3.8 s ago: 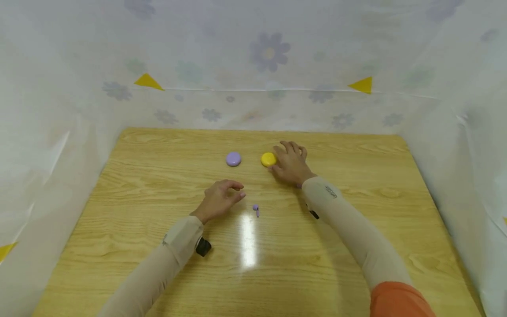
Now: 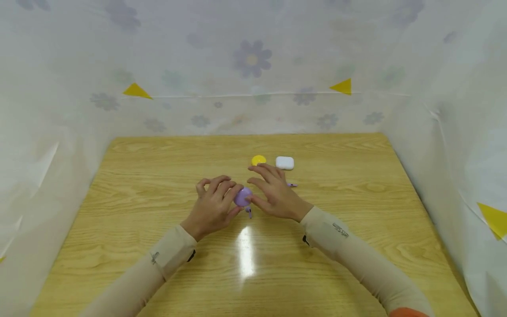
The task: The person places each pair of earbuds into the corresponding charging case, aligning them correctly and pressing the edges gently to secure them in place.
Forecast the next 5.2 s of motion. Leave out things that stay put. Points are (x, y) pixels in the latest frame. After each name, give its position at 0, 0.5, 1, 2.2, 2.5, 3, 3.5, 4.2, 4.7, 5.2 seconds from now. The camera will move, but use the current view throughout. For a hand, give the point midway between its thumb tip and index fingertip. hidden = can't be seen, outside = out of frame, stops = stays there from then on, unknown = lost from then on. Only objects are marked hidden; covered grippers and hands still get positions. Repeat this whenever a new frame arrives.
purple earbud: (292, 185) (292, 185) (292, 185) (292, 185) (292, 185) (292, 185) (292, 185) (292, 185) (288, 184) (280, 178)
right hand: (250, 190) (250, 198) (253, 191) (256, 189) (257, 183) (279, 167) (291, 170) (292, 184) (290, 184) (280, 178)

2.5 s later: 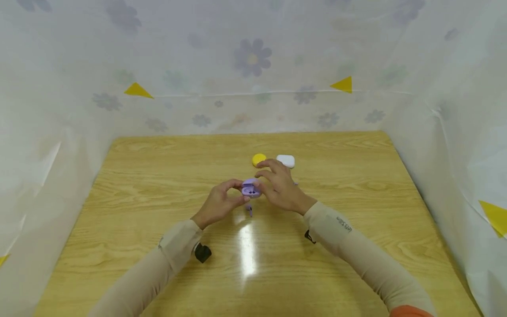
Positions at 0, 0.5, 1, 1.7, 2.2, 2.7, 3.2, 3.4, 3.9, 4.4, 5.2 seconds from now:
purple earbud: (291, 184) (291, 184) (291, 184) (291, 184) (288, 183) (280, 177) (259, 179) (254, 182) (251, 185) (252, 184) (255, 183)
right hand: (258, 182) (280, 166) (291, 168) (292, 183) (291, 183) (281, 177) (260, 176) (253, 181) (251, 183) (252, 182) (255, 181)

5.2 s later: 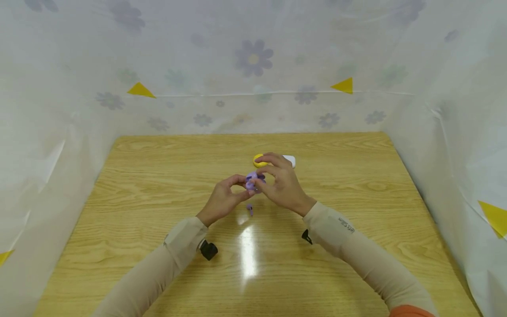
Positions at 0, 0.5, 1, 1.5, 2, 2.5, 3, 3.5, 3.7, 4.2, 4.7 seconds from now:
right hand: (255, 179) (259, 178) (260, 178) (262, 178) (263, 181) (263, 177) (263, 179) (272, 170) (267, 184) (252, 206) (252, 209)

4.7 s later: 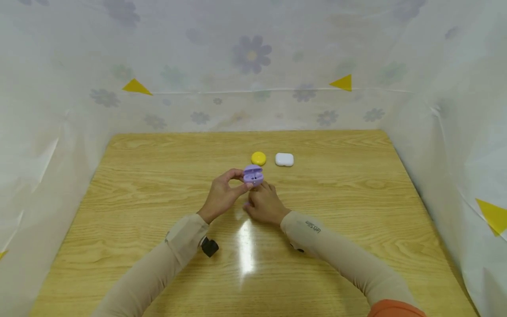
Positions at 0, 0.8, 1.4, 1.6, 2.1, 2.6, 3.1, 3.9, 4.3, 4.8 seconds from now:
purple earbud: (246, 205) (270, 165) (254, 167) (249, 169) (248, 172) (248, 176) hidden hidden hidden hidden
right hand: (251, 207) (272, 166) (255, 167) (252, 169) (251, 170) (252, 174) (255, 170) (254, 176) (254, 178) (259, 176)

